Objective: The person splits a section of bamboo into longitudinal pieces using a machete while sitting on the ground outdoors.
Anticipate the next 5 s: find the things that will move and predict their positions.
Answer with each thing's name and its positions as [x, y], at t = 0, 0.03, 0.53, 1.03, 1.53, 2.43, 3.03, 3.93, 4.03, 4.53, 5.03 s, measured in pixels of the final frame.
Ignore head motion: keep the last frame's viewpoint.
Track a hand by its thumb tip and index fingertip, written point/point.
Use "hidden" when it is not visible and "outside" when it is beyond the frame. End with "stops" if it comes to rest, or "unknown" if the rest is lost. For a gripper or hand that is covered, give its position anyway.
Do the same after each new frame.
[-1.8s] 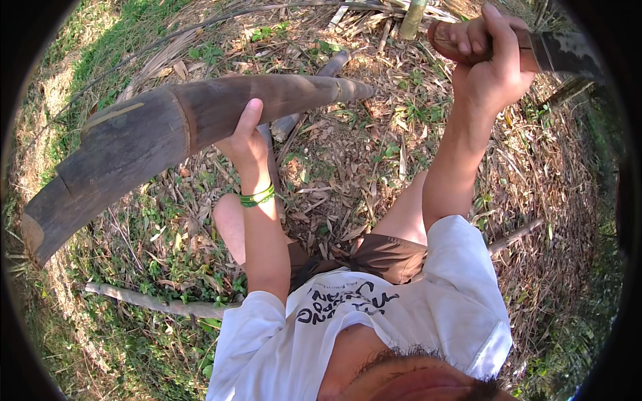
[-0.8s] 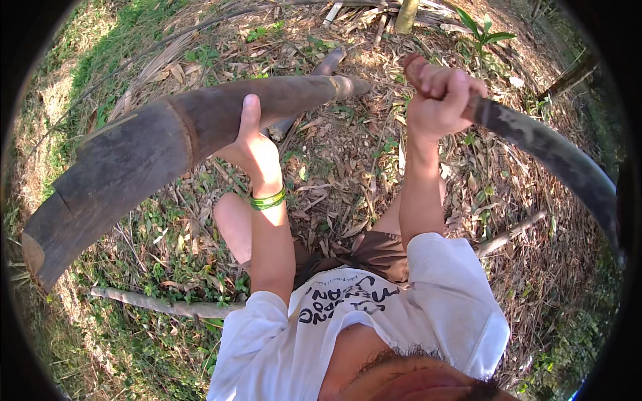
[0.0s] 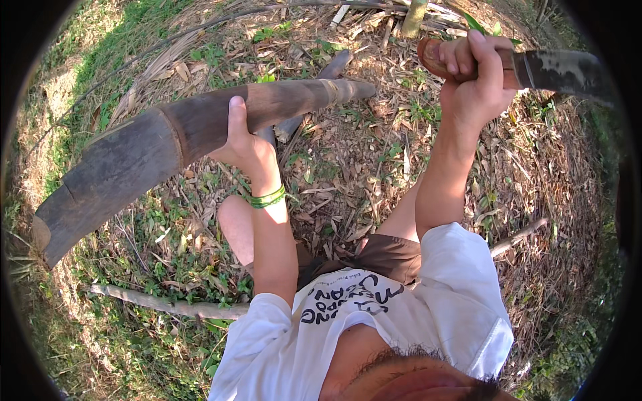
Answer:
large dark bamboo section: [221, 118] [221, 117] [244, 110] [244, 108] [238, 112] [240, 114] [225, 124] [231, 127] [230, 129] [240, 127] [244, 114]
machete with wooden handle: [562, 72] [551, 99] [351, 94] [525, 126] [376, 49] [466, 35] [343, 87] [369, 45] [430, 34] [338, 97] [420, 44]
left hand: [237, 98]/[207, 98] [237, 96]/[207, 96] [261, 118]/[225, 81] [265, 105]/[228, 83] [240, 114]/[216, 95] [250, 109]/[225, 95] [229, 119]/[210, 106] [234, 126]/[216, 108] [235, 130]/[217, 111] [246, 143]/[219, 110] [256, 129]/[217, 89]
right hand: [460, 46]/[464, 60] [460, 55]/[464, 69] [347, 132]/[358, 139] [445, 81]/[446, 92] [370, 109]/[379, 110] [417, 34]/[422, 47] [347, 134]/[354, 141] [363, 99]/[372, 105] [389, 55]/[394, 70] [338, 143]/[347, 149] [389, 69]/[399, 95]

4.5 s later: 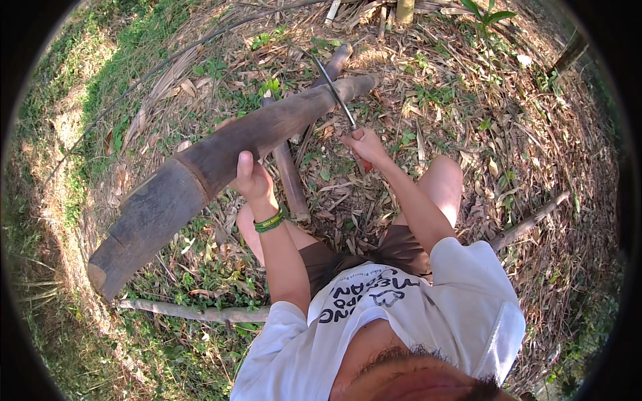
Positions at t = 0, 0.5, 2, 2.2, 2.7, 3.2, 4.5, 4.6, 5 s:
large dark bamboo section: [241, 139] [241, 127] [224, 130] [223, 141] [237, 140] [248, 140] [248, 145] [258, 136] [250, 149]
machete with wooden handle: [337, 95] [399, 29] [328, 94] [327, 97] [515, 32] [349, 108] [496, 50] [350, 83] [348, 59]
left hand: [247, 154]/[219, 127] [254, 140]/[213, 109] [205, 137]/[197, 127] [212, 145]/[207, 130] [235, 146]/[218, 131] [253, 165]/[204, 125] [246, 169]/[208, 136] [258, 166]/[219, 128] [249, 174]/[210, 137]
right hand: [345, 141]/[355, 145] [374, 60]/[389, 83] [341, 134]/[349, 140] [339, 142]/[349, 148] [426, 23]/[430, 36] [354, 150]/[362, 158] [410, 47]/[414, 59] [359, 128]/[366, 132] [361, 110]/[369, 109]

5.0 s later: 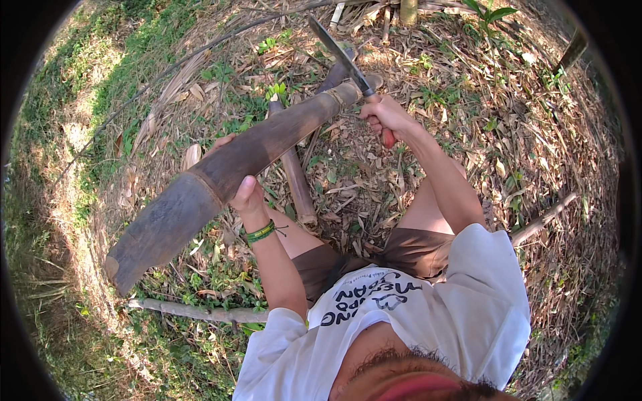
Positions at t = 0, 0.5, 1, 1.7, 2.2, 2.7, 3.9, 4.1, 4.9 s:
large dark bamboo section: [251, 152] [261, 157] [260, 142] [228, 149] [233, 149] [235, 151] [242, 156] [243, 157] [240, 166]
machete with wooden handle: [347, 62] [339, 101] [344, 92] [350, 87] [339, 93] [417, 50] [339, 69] [418, 4] [408, 15]
left hand: [250, 176]/[213, 141] [265, 192]/[222, 156] [265, 156]/[225, 134] [214, 165]/[193, 137] [217, 153]/[203, 133] [228, 163]/[209, 137] [235, 173]/[211, 145] [238, 174]/[213, 144] [228, 184]/[211, 157]
right hand: [361, 112]/[369, 111] [356, 144]/[362, 147] [361, 133]/[373, 136] [355, 132]/[361, 137] [359, 135]/[369, 140] [366, 95]/[368, 102] [360, 122]/[368, 118] [366, 37]/[380, 52] [370, 40]/[378, 51]

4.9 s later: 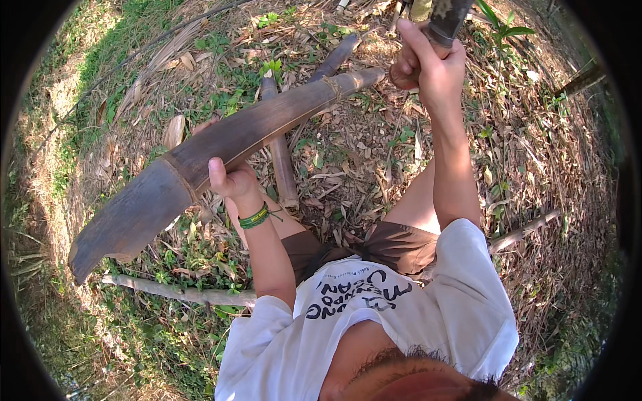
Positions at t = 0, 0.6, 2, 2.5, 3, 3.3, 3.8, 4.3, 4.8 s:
large dark bamboo section: [231, 140] [235, 137] [253, 136] [255, 128] [233, 112] [237, 112] [243, 116] [255, 109] [248, 122]
machete with wooden handle: [448, 15] [347, 57] [343, 95] [356, 90] [351, 81] [495, 22] [349, 76] [359, 75] [417, 19]
left hand: [216, 160]/[199, 126] [216, 159]/[200, 122] [217, 166]/[210, 129] [214, 205]/[160, 117] [192, 146]/[174, 100] [206, 151]/[177, 97] [215, 155]/[187, 101] [234, 147]/[199, 89] [229, 164]/[188, 108]
right hand: [401, 29]/[406, 41] [356, 110]/[363, 114] [350, 146]/[355, 150] [363, 136]/[378, 139] [354, 127]/[366, 138] [446, 1]/[450, 29] [359, 121]/[367, 129] [363, 118]/[370, 124] [387, 52]/[403, 58]

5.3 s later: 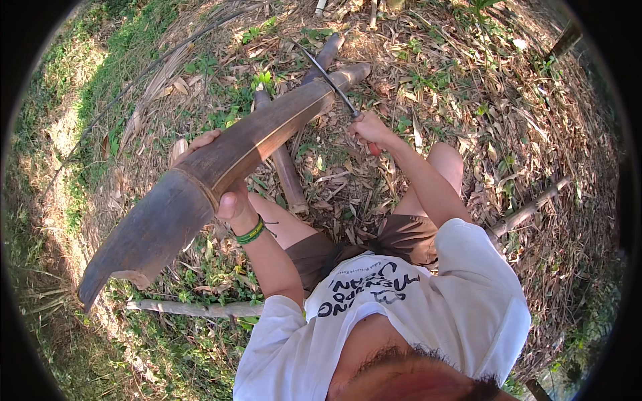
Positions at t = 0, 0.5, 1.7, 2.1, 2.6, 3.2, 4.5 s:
large dark bamboo section: [245, 146] [234, 142] [242, 143] [210, 171] [192, 162] [189, 160] [202, 168]
machete with wooden handle: [334, 85] [449, 7] [330, 91] [317, 103] [318, 97] [326, 95] [366, 56]
left hand: [233, 194]/[183, 151] [215, 187]/[175, 142] [213, 192]/[182, 150] [173, 264]/[123, 208] [152, 239]/[120, 172] [146, 211]/[126, 161] [173, 224]/[136, 167]
right hand: [350, 129]/[356, 135] [398, 2]/[415, 21] [344, 136]/[351, 140] [347, 147]/[357, 143] [331, 139]/[345, 144] [343, 140]/[360, 146] [356, 116]/[362, 122]

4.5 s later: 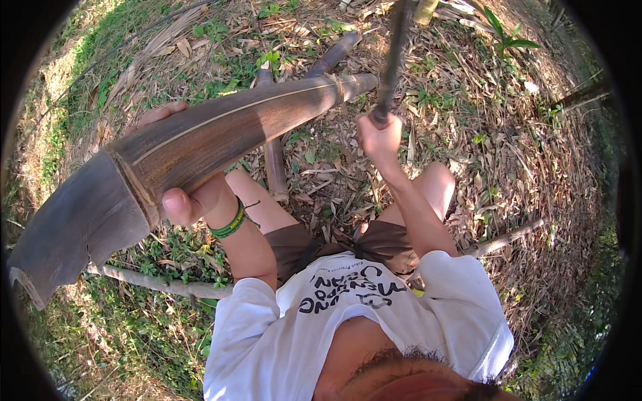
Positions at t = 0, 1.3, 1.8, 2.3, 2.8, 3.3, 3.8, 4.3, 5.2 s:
large dark bamboo section: [206, 138] [199, 142] [215, 148] [219, 138] [222, 130] [232, 133] [251, 134] [243, 119] [245, 138]
machete with wooden handle: [392, 62] [393, 30] [336, 90] [558, 76] [338, 92] [345, 94] [355, 87] [370, 59] [340, 87]
left hand: [162, 199]/[128, 122] [155, 198]/[134, 130] [172, 228]/[152, 145] [165, 214]/[148, 129] [155, 198]/[157, 129] [175, 208]/[168, 125] [225, 207]/[158, 123] [196, 172]/[157, 111] [215, 189]/[187, 127]
right hand: [366, 117]/[370, 125] [374, 84]/[389, 88] [337, 139]/[346, 143] [495, 40]/[493, 64] [346, 139]/[354, 140] [346, 142]/[352, 146] [362, 145]/[375, 141] [351, 121]/[362, 132] [346, 137]/[349, 141]

